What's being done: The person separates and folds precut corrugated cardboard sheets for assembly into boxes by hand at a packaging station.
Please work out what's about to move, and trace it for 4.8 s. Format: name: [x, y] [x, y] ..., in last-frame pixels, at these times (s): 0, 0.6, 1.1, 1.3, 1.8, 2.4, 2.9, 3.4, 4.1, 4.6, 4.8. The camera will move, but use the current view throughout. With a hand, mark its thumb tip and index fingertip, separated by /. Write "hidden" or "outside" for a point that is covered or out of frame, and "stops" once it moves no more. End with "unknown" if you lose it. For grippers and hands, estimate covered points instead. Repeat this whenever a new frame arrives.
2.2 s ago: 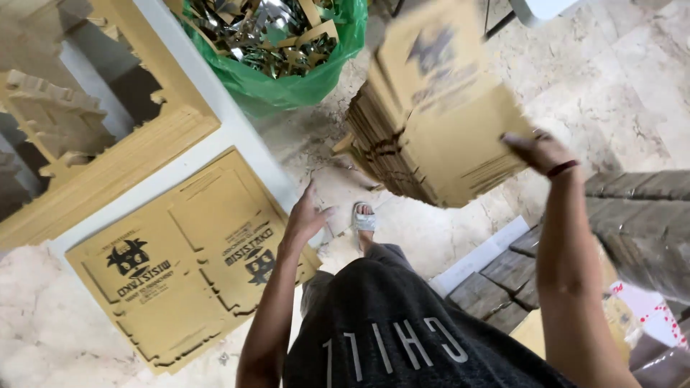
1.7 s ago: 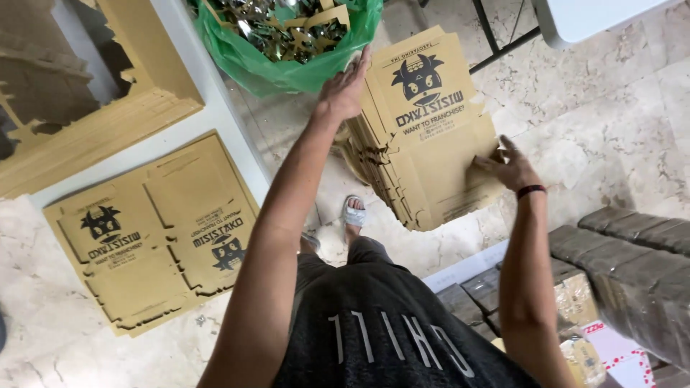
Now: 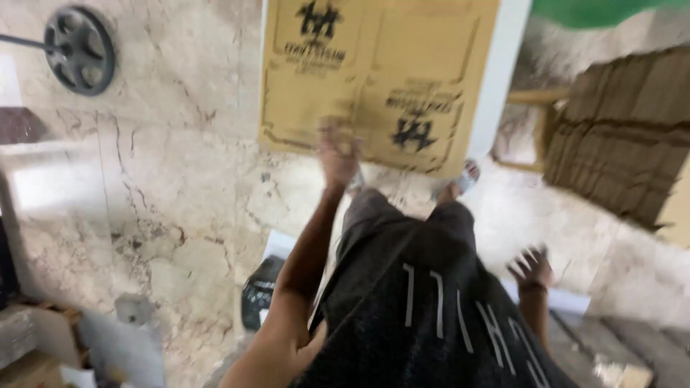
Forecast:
die-cut cardboard sheet with outer frame: [372, 70] [298, 80] [313, 63] [308, 49] [296, 54] [281, 51] [296, 65] [300, 54] [294, 31] [291, 26] [286, 32]
left hand: [357, 138]/[334, 119] [239, 141]/[233, 136] [234, 122]/[230, 123] [224, 123]/[226, 130] [219, 115]/[218, 118] [291, 110]/[283, 73] [305, 120]/[297, 66] [298, 124]/[308, 77] [288, 115]/[308, 73] [288, 125]/[292, 108] [271, 145]/[266, 137]
right hand: [544, 244]/[529, 244] [337, 145]/[330, 155] [336, 130]/[329, 143] [325, 128]/[314, 141] [318, 132]/[308, 143] [304, 124]/[301, 140] [303, 128]/[303, 137] [310, 121]/[301, 136] [295, 111]/[301, 119] [311, 122]/[312, 125] [312, 121]/[315, 124]

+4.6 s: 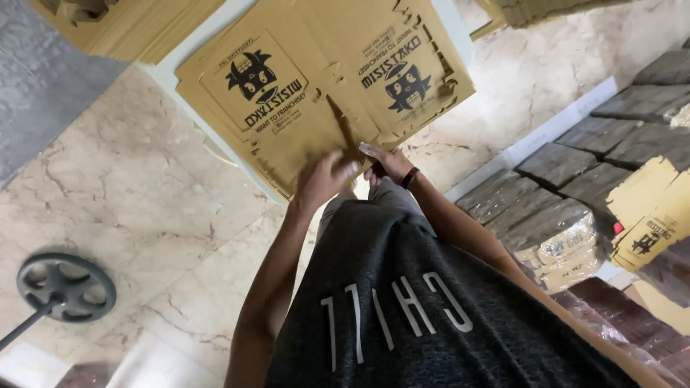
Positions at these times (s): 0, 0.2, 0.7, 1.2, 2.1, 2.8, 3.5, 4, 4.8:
die-cut cardboard sheet with outer frame: [326, 88] [326, 89] [322, 91] [344, 78] [344, 77] [342, 78] [330, 84] [336, 85] [344, 81]
left hand: [354, 166]/[340, 149] [345, 191]/[335, 188] [344, 191]/[342, 179] [318, 188]/[318, 178] [258, 140]/[244, 114] [259, 144]/[253, 125] [262, 145]/[253, 125] [264, 147]/[257, 125] [265, 148]/[262, 121]
right hand: [365, 148]/[362, 149] [364, 147]/[363, 146] [377, 167]/[392, 157] [371, 144]/[379, 139] [383, 133]/[388, 126] [388, 158]/[389, 144] [455, 71]/[463, 68] [456, 63]/[465, 51] [446, 23]/[431, 3]

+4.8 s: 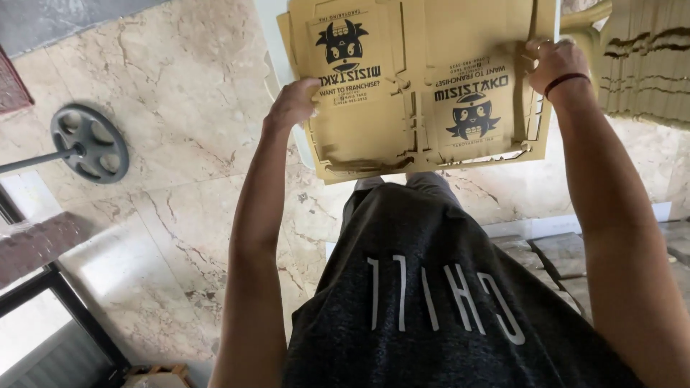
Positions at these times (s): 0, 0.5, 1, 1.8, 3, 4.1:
left hand: [311, 107]/[321, 81] [313, 94]/[322, 68] [314, 95]/[326, 68] [306, 98]/[320, 70] [310, 96]/[319, 69] [316, 103]/[331, 74]
right hand: [534, 71]/[531, 46] [563, 62]/[550, 44] [567, 70]/[549, 47] [527, 85]/[527, 67] [552, 122]/[546, 138] [538, 100]/[528, 75]

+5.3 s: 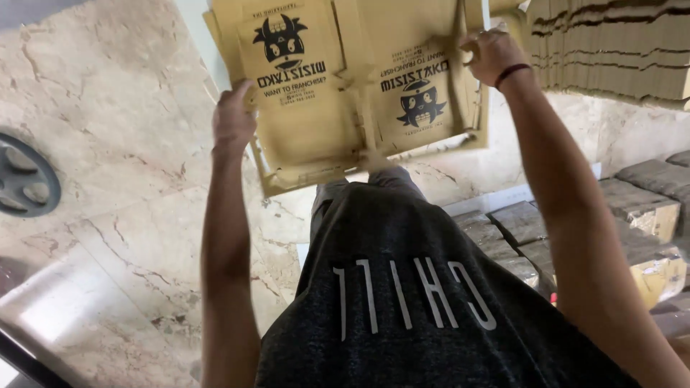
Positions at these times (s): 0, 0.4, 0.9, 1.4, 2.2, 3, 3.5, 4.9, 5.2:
left hand: [250, 111]/[251, 81] [255, 119]/[255, 71] [243, 127]/[230, 100] [264, 108]/[256, 101] [250, 119]/[253, 99] [248, 112]/[253, 82] [253, 116]/[249, 85] [253, 115]/[258, 93] [253, 109]/[254, 86]
right hand: [474, 60]/[461, 44] [464, 64]/[454, 44] [471, 61]/[455, 45] [471, 61]/[455, 47] [470, 63]/[456, 46] [469, 65]/[456, 44] [456, 56]/[456, 41] [465, 63]/[453, 44] [465, 59]/[452, 43]

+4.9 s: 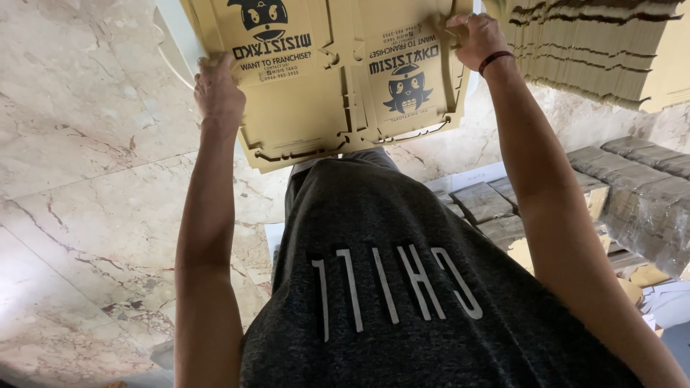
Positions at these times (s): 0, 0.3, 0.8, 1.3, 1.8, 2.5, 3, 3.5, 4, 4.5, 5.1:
die-cut cardboard sheet with outer frame: [341, 56] [337, 56] [338, 53] [339, 53] [343, 50] [348, 43] [350, 45] [345, 49] [343, 59] [342, 60] [352, 65]
left hand: [230, 89]/[235, 64] [230, 83]/[231, 56] [221, 86]/[231, 64] [223, 94]/[224, 41] [232, 64]/[206, 41] [206, 15]/[201, 5] [234, 46]/outside [243, 81]/[243, 59] [229, 98]/[239, 63] [222, 93]/[239, 60] [216, 84]/[231, 43]
right hand: [458, 48]/[447, 27] [457, 43]/[446, 25] [464, 47]/[450, 24] [464, 50]/[449, 23] [459, 43]/[451, 26] [461, 41]/[447, 22] [464, 42]/[450, 20] [466, 48]/[452, 23] [469, 54]/[450, 29] [466, 54]/[448, 33] [482, 52]/[473, 26]

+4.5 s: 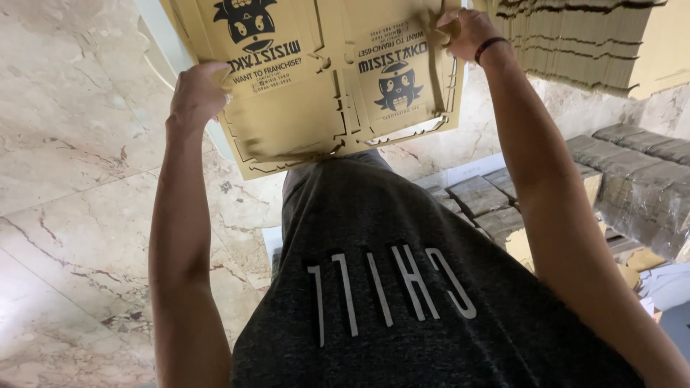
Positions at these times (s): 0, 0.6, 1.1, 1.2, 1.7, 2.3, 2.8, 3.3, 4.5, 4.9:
die-cut cardboard sheet with outer frame: [330, 59] [339, 65] [337, 61] [337, 62] [331, 65] [328, 60] [331, 58] [330, 56] [340, 59] [367, 58]
left hand: [209, 98]/[225, 64] [202, 90]/[216, 47] [210, 91]/[230, 67] [211, 96]/[229, 64] [210, 96]/[227, 62] [217, 91]/[223, 65] [214, 92]/[226, 61] [210, 92]/[225, 61] [199, 88]/[219, 74] [150, 101]/[184, 49]
right hand: [454, 49]/[435, 28] [470, 46]/[460, 20] [467, 44]/[456, 25] [465, 42]/[461, 28] [460, 54]/[452, 20] [462, 91]/[465, 103] [455, 55]/[443, 8] [457, 50]/[439, 15] [482, 30]/[464, 16] outside

